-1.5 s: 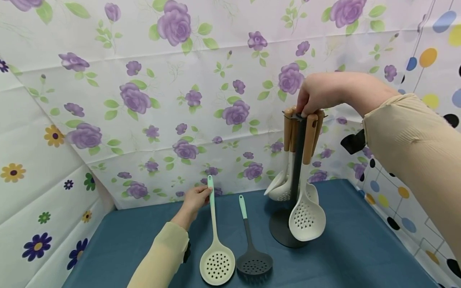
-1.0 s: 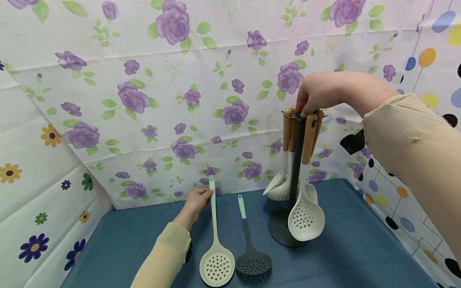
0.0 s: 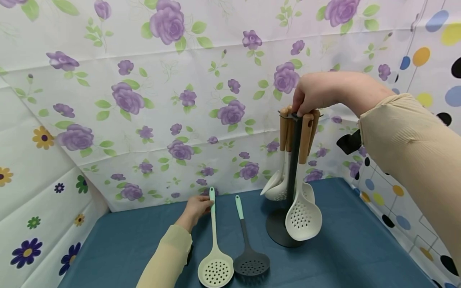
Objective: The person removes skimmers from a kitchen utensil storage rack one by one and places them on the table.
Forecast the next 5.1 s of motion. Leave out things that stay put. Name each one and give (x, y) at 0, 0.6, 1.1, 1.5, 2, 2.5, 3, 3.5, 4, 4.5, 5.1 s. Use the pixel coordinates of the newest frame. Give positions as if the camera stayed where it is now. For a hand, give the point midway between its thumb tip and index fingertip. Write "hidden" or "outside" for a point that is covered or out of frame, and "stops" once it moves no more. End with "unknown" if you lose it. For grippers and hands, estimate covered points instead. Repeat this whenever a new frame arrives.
cream skimmer with mint handle: (215, 250) (217, 251) (217, 251) (217, 251) (218, 251) (219, 252) (219, 254) (210, 259) stops
left hand: (211, 199) (213, 206) (213, 208) (213, 209) (213, 209) (212, 209) (212, 204) (222, 197) (240, 206) (260, 236) (268, 249)
right hand: (292, 114) (292, 114) (292, 114) (292, 114) (292, 114) (292, 114) (292, 114) (292, 114) (291, 113) (289, 112) (278, 116)

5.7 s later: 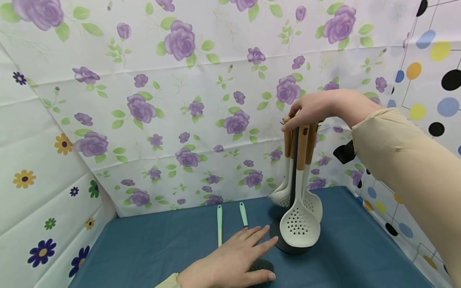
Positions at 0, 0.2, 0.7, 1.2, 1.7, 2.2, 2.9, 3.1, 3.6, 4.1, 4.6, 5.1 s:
white skimmer with wooden handle: (297, 202) (295, 201) (289, 199) (285, 198) stops
right hand: (280, 125) (281, 124) (284, 127) (281, 120) (292, 116) (292, 123) stops

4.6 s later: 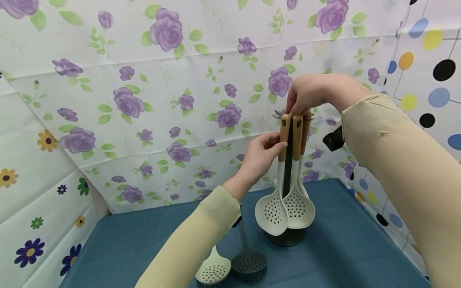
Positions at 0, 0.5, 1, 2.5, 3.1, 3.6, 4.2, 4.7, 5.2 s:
white skimmer with wooden handle: (279, 190) (279, 190) (280, 190) (268, 200) (258, 201) (240, 200) (218, 207) (200, 210) (183, 215)
left hand: (282, 138) (283, 137) (282, 135) (268, 143) (254, 143) (234, 145) (210, 150) (190, 153) (171, 158)

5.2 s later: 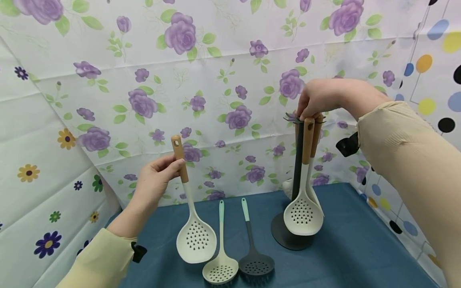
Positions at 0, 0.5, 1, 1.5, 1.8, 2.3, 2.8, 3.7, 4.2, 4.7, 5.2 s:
white skimmer with wooden handle: (193, 214) (186, 217) (180, 221) (179, 229) (179, 233) (182, 236) (185, 240) (188, 244) (190, 247) (192, 249) (192, 253)
left hand: (182, 157) (174, 160) (169, 164) (171, 171) (174, 176) (179, 180) (183, 183) (189, 188) (192, 192) (194, 197) (197, 207)

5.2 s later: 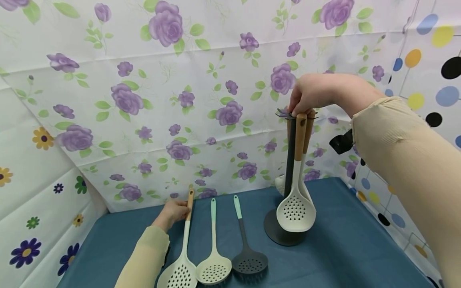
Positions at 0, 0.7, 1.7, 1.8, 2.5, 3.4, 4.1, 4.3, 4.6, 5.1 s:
left hand: (188, 206) (186, 211) (184, 211) (183, 208) (187, 193) (229, 204) (269, 243) (272, 247) unknown
right hand: (287, 114) (287, 114) (287, 114) (287, 114) (287, 114) (287, 114) (286, 114) (286, 114) (279, 109) (275, 117)

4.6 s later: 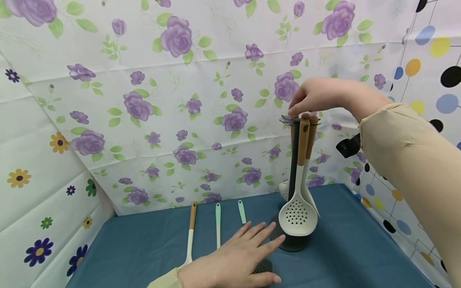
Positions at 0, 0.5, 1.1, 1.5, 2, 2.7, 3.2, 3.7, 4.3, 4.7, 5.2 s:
right hand: (283, 115) (279, 123) (281, 125) (286, 128) (282, 124) (286, 115) (291, 120) stops

